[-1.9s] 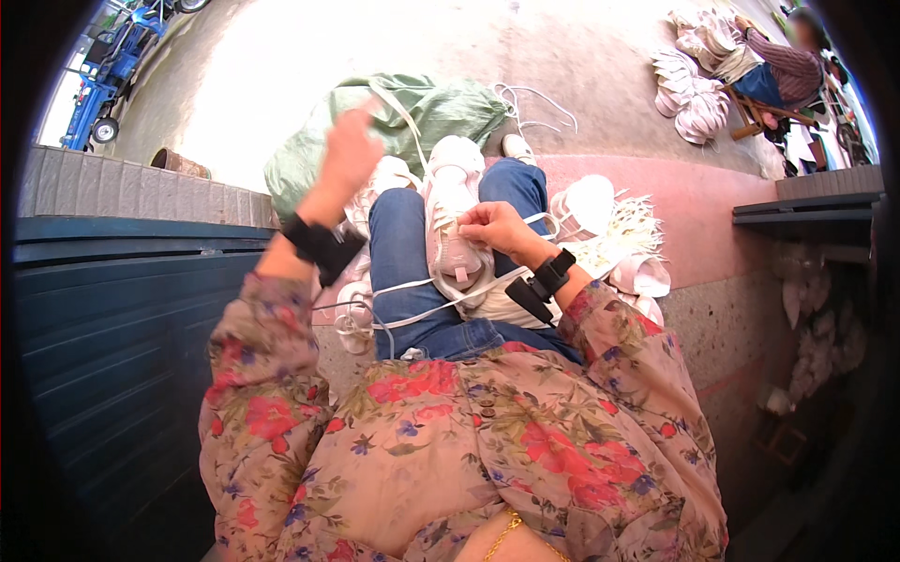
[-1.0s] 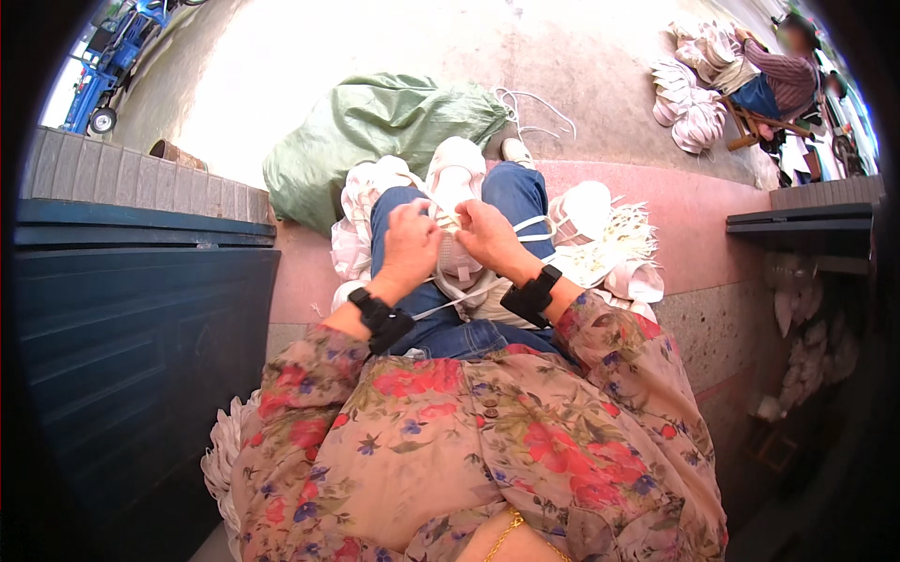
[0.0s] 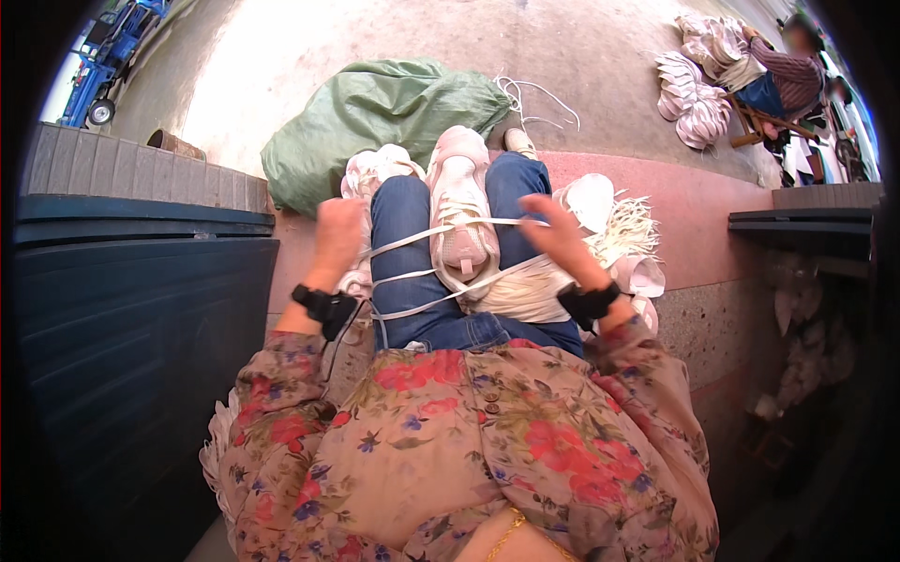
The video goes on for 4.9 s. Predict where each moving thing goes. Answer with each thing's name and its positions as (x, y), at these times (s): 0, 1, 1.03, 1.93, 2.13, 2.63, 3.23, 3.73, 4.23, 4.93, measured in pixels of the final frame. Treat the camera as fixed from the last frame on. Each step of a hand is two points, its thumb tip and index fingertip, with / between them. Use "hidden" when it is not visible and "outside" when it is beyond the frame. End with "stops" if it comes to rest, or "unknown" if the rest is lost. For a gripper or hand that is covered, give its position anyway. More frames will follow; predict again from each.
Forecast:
left hand: (362, 211)/(365, 210) (433, 239)/(428, 238) (434, 239)/(429, 237) (386, 264)/(394, 250) (373, 249)/(377, 236) (260, 172)/(281, 169) (411, 235)/(413, 237) (421, 245)/(422, 241) (422, 234)/(424, 234) (443, 250)/(435, 247)
right hand: (525, 223)/(526, 203) (480, 220)/(467, 203) (479, 222)/(465, 203) (500, 221)/(499, 217) (525, 230)/(525, 229) (728, 202)/(728, 184) (507, 244)/(505, 241) (494, 232)/(494, 231) (489, 232)/(490, 234) (478, 241)/(491, 234)

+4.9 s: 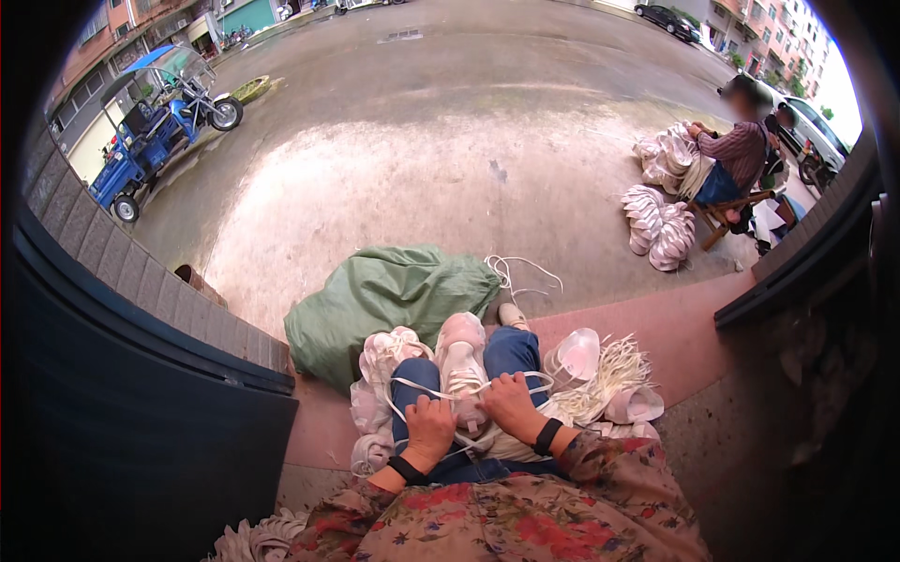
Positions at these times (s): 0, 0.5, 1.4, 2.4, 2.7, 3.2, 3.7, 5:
left hand: (454, 414)/(447, 412) (441, 405)/(443, 398) (440, 400)/(439, 395) (445, 401)/(444, 396) (474, 411)/(480, 400) (344, 342)/(356, 343) (431, 410)/(435, 415) (455, 414)/(446, 411)
right hand: (482, 405)/(492, 398) (491, 405)/(490, 400) (483, 399)/(486, 410) (551, 337)/(532, 343) (516, 328)/(493, 331) (587, 302)/(591, 314) (508, 400)/(510, 404) (492, 405)/(491, 400)

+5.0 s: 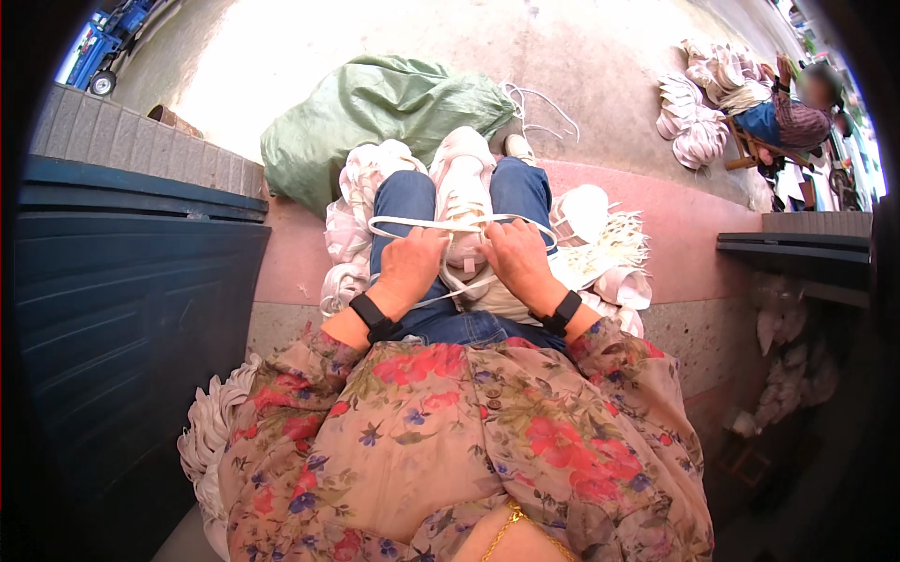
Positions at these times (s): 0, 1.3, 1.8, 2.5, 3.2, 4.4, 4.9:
bundle of laced pink and white shoe uppers: (464, 208) (462, 208) (468, 208) (281, 160) (157, 450) (247, 474) (255, 465)
left hand: (447, 246)/(437, 242) (391, 221)/(393, 212) (390, 280)/(375, 259) (209, 101)/(202, 125) (88, 409)/(101, 430) (244, 486)/(247, 484) (249, 497)/(248, 487)
right hand: (493, 243)/(493, 237) (526, 216)/(540, 192) (506, 183)/(483, 199) (484, 226)/(475, 252) (485, 199)/(491, 215) (480, 178)/(490, 190) (481, 186)/(489, 198)

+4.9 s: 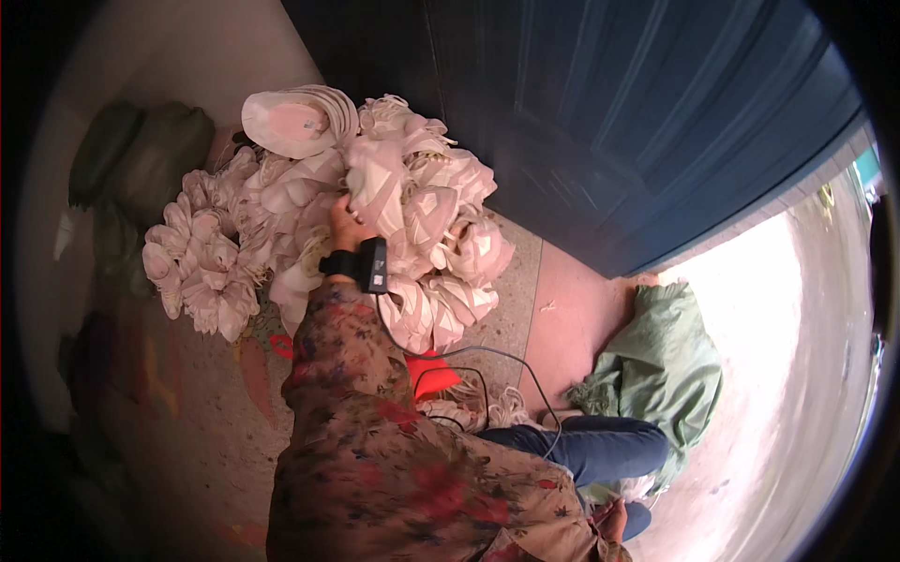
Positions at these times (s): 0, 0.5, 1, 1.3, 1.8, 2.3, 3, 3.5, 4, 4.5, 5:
bundle of laced pink and white shoe uppers: (401, 225) (358, 297) (326, 303) (341, 296) (348, 314) (380, 322) (376, 320) (348, 300) (462, 321) stops
left hand: (354, 195)/(366, 195) (188, 227)/(214, 226) (194, 218)/(174, 198) (260, 246)/(251, 229) (263, 202)/(264, 202) (458, 319)/(455, 313) (468, 392)/(494, 378) (425, 325)/(427, 318) (427, 296)/(427, 286) (614, 334)/(619, 330) (662, 431)/(664, 428)
right hand: (624, 494)/(615, 500) (624, 485)/(615, 490) (630, 488)/(621, 491) (627, 503)/(619, 503) (622, 502)/(616, 502) (622, 506)/(616, 504) (614, 510)/(607, 509) (606, 506)/(600, 505) (611, 509)/(604, 511) (629, 536)/(619, 537) (664, 503)/(657, 505)

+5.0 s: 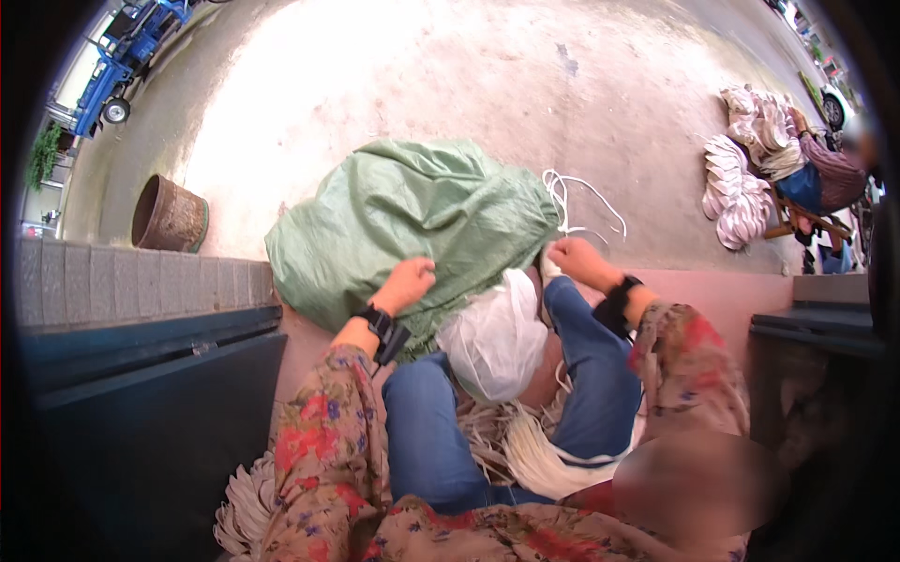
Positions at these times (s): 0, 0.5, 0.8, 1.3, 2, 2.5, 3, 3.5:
green woven sack: (411, 225) (406, 244) (405, 240) (408, 243) (443, 280) (470, 276) (479, 276) (460, 264)
left hand: (430, 279)/(430, 268) (367, 301)/(358, 281) (406, 298)/(407, 269) (337, 238)/(342, 241) (305, 266)/(291, 253) (364, 277)/(351, 283) (361, 280)/(363, 283) (353, 216)/(350, 226)
right hand: (551, 255)/(555, 260) (492, 248)/(497, 248) (514, 236)/(538, 212) (537, 198)/(537, 199) (621, 326)/(618, 328) (656, 316)/(654, 316) (648, 317)/(645, 316) (619, 282)/(609, 274)

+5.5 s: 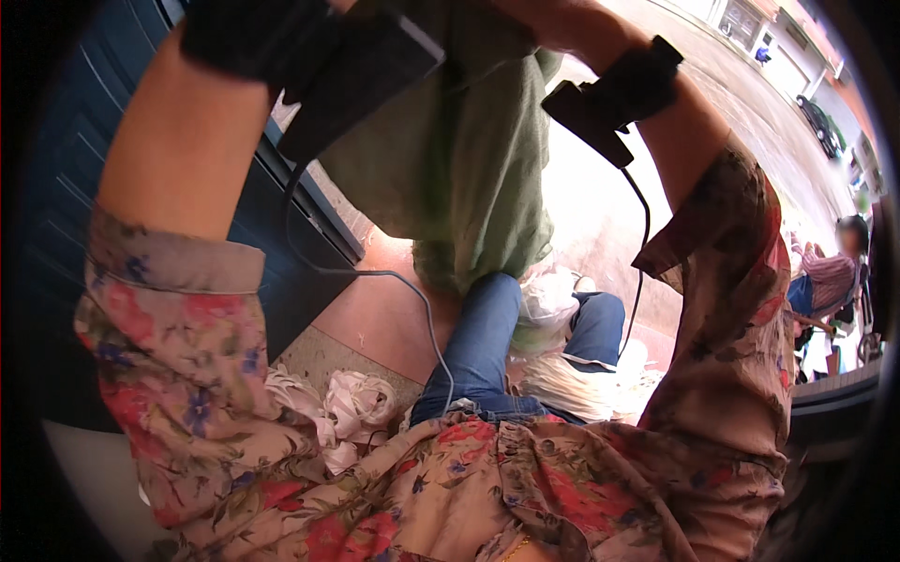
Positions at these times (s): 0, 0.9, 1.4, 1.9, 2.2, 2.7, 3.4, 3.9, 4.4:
green woven sack: (450, 148) (248, 220) hidden hidden hidden hidden hidden hidden hidden
stack of unlaced pink shoe uppers: hidden (424, 256) (424, 256) (424, 256) (424, 256) (424, 256) (519, 170) (530, 170) (579, 143)
left hand: outside (89, 289)/(80, 285) outside (176, 496)/(172, 494) (211, 279)/(210, 271) (482, 243)/(481, 244) (484, 214)/(477, 194) (492, 218)/(492, 210) (556, 169)/(562, 151)
right hand: outside (661, 121)/(648, 108) (624, 147)/(623, 145) (638, 209)/(636, 209) (654, 255)/(652, 256) (600, 311)/(598, 301) (589, 313)/(591, 300) (595, 278)/(592, 274) (557, 231)/(556, 217)

